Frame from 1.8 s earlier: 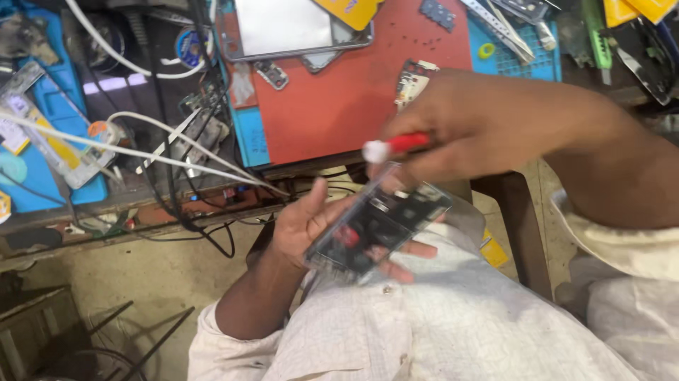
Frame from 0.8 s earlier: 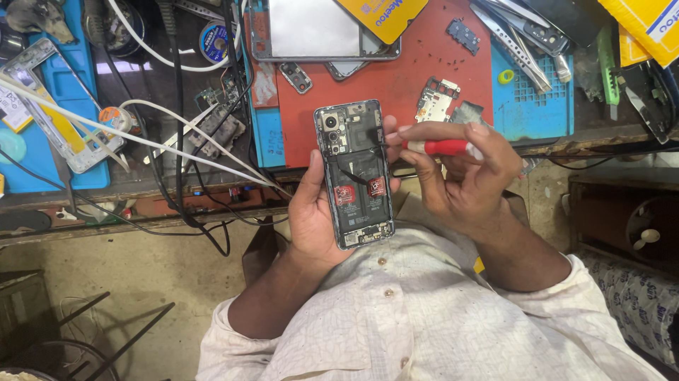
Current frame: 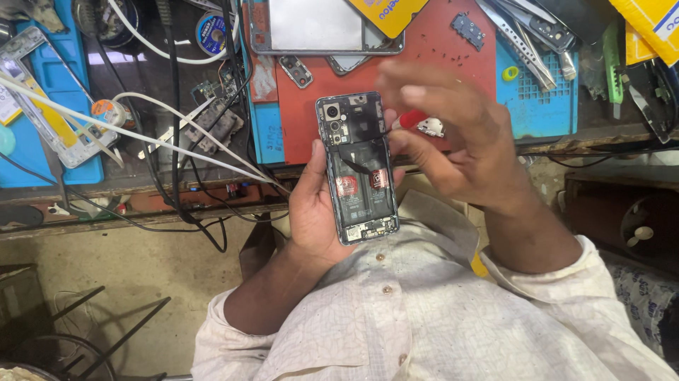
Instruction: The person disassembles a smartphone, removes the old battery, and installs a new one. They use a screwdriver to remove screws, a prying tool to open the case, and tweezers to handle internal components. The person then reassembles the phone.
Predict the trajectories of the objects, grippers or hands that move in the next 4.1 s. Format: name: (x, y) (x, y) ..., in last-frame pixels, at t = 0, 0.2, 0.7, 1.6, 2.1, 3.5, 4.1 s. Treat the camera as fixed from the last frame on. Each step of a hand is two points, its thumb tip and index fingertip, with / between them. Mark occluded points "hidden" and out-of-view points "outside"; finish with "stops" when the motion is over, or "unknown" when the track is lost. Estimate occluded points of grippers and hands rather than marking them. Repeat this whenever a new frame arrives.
red and white screwdriver: (412, 119) (411, 118) (428, 110) (426, 104) (458, 111) (378, 129) (373, 119)
left hand: (314, 142)/(370, 119) (314, 136)/(373, 119) (315, 137)/(372, 113) (314, 136)/(373, 112) (313, 136)/(373, 109) (319, 141)/(367, 135) (317, 141)/(370, 135)
right hand: (392, 143)/(408, 95) (395, 134)/(412, 74) (401, 127)/(425, 75) (406, 135)/(440, 64) (429, 124)/(502, 63) (355, 145)/(384, 101) (358, 147)/(382, 95)

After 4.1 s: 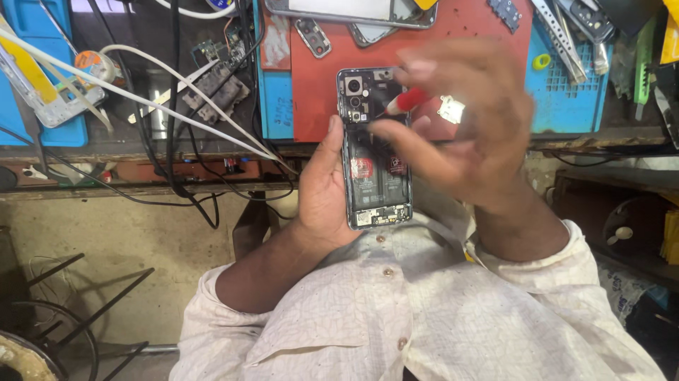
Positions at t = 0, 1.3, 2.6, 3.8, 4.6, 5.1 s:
opened smartphone body: (375, 148) (375, 148) (428, 59) (359, 190) (381, 187) (381, 181)
red and white screwdriver: (406, 102) (491, 87) hidden (436, 210) outside (670, 113)
left hand: (331, 120)/(389, 118) (329, 109)/(389, 113) (437, 112)/(447, 23) (369, 203)/(354, 147) (374, 167)/(356, 103) (367, 143)/(368, 94)
right hand: (382, 131)/(425, 76) (431, 114)/(528, 27) (450, 57)/(421, 33) (396, 197)/(394, 178) (622, 78)/(650, 63) (575, 64)/(574, 43)

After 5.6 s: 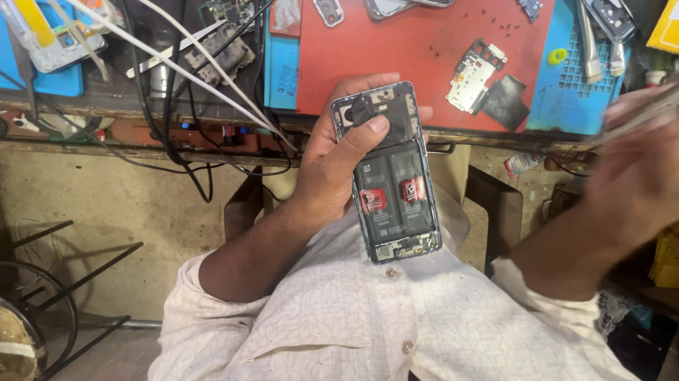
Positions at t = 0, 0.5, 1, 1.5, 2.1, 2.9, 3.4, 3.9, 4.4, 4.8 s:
opened smartphone body: (386, 173) (390, 178) (392, 176) (404, 183) (396, 185) (392, 178) stops
perforated metal tweezers: (637, 116) (535, 169) (523, 181) (522, 191) (545, 165) (565, 114) (565, 113) (562, 117) (560, 123) (562, 124)
left hand: (379, 123)/(393, 87) (383, 128)/(402, 88) (389, 123)/(406, 83) (399, 105)/(433, 79) (395, 97)/(445, 91) (390, 74)/(451, 86) stops
right hand: (601, 121)/(636, 93) (478, 161)/(514, 151) (462, 159)/(504, 153) (474, 163)/(519, 169) (488, 145)/(530, 141) (492, 121)/(530, 108) (491, 127)/(526, 112) (488, 125)/(527, 113) (490, 127)/(529, 112) (491, 128)/(533, 113)

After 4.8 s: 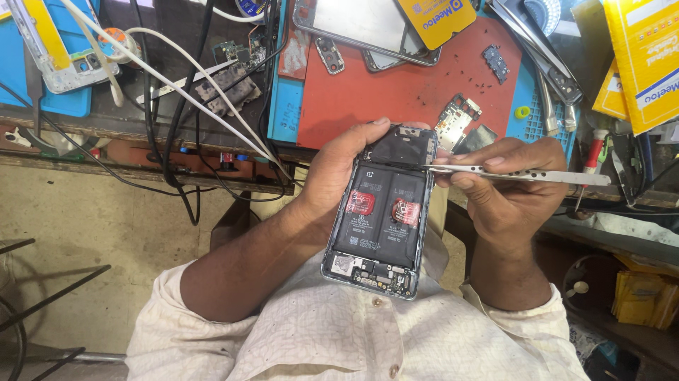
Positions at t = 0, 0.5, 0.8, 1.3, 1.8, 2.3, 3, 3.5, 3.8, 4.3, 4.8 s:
opened smartphone body: (382, 210) (383, 210) (380, 210) (338, 222) (275, 144) (366, 211) (379, 213) (367, 194) (359, 190) stops
perforated metal tweezers: (520, 174) (522, 176) (519, 178) (496, 192) (470, 193) (509, 191) (529, 187) (429, 209) (432, 225) (430, 225) (427, 226)
left hand: (381, 122)/(432, 134) (382, 121)/(433, 135) (380, 122)/(431, 133) (336, 141)/(365, 140) (304, 104)/(309, 116) (362, 129)/(404, 133) (370, 119)/(419, 125) (324, 126)/(371, 109) (371, 167)/(370, 137) (374, 174)/(365, 157) (376, 173)/(364, 156)
right hand: (464, 173)/(498, 163) (465, 174)/(499, 163) (463, 176)/(498, 164) (436, 200)/(474, 186) (435, 200)/(459, 187) (450, 186)/(486, 174) (472, 183)/(507, 171) (406, 223)/(391, 202) (393, 226)/(389, 211) (390, 224)/(387, 213) (385, 226)/(384, 214)

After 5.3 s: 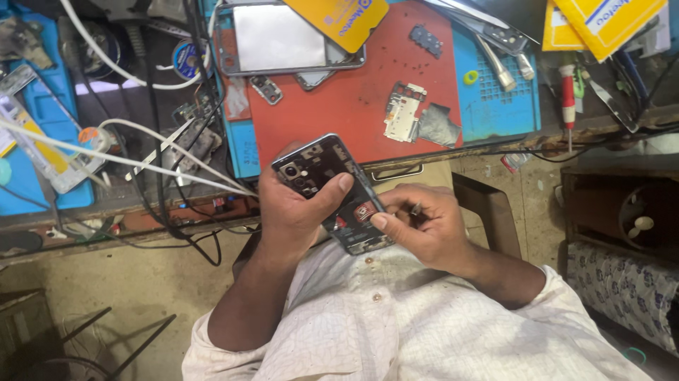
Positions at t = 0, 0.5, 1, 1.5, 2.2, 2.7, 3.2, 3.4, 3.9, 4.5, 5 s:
opened smartphone body: (334, 195) (340, 191) (357, 177) (365, 173) (370, 225) (379, 240) (371, 224) (356, 219) (326, 195) (316, 174) (311, 170)
perforated metal tweezers: (415, 212) (414, 208) (436, 186) (443, 180) (424, 192) (426, 210) (515, 75) (487, 76) (492, 101) stops
left hand: (345, 178)/(333, 162) (341, 170)/(337, 152) (369, 212)/(305, 115) (358, 150)/(357, 148) (357, 227)/(335, 172) (379, 245)/(357, 174) (375, 219)/(377, 196) (363, 206)/(365, 189) (340, 192)/(335, 173) (325, 196)/(289, 116) (312, 198)/(283, 115)
right hand: (377, 220)/(371, 212) (379, 215)/(373, 207) (399, 203)/(393, 195) (408, 196)/(399, 186) (392, 210)/(392, 203) (404, 230)/(424, 227) (515, 112)/(515, 98) (499, 97)/(501, 82) (362, 226)/(360, 204) (452, 77)/(463, 43) (372, 203)/(362, 110)

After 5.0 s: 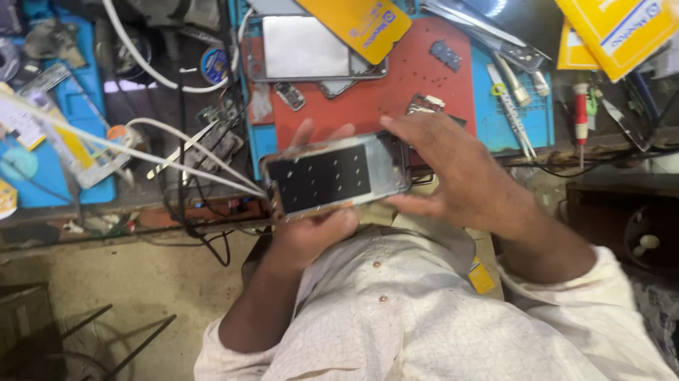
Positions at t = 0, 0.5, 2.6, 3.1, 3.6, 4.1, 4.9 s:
opened smartphone body: (335, 176) (323, 210) (341, 212) (345, 205) (344, 206) (304, 214) (389, 232)
metal board cover with black flap: (430, 107) (433, 128) (322, 62) stops
black phone display panel: (507, 16) (507, 16) (507, 16) (630, 92) (469, 196) (418, 237) (443, 240)
yellow Meetoo box: (621, 30) (621, 30) hidden hidden (611, 73) stops
left hand: (337, 203)/(310, 122) (269, 227)/(338, 184) (300, 197)/(354, 163) (299, 186)/(361, 153) (305, 213)/(340, 155) (267, 244)/(271, 162) (384, 281)/(374, 184)
right hand: (391, 210)/(388, 121) (413, 165)/(442, 84) unknown

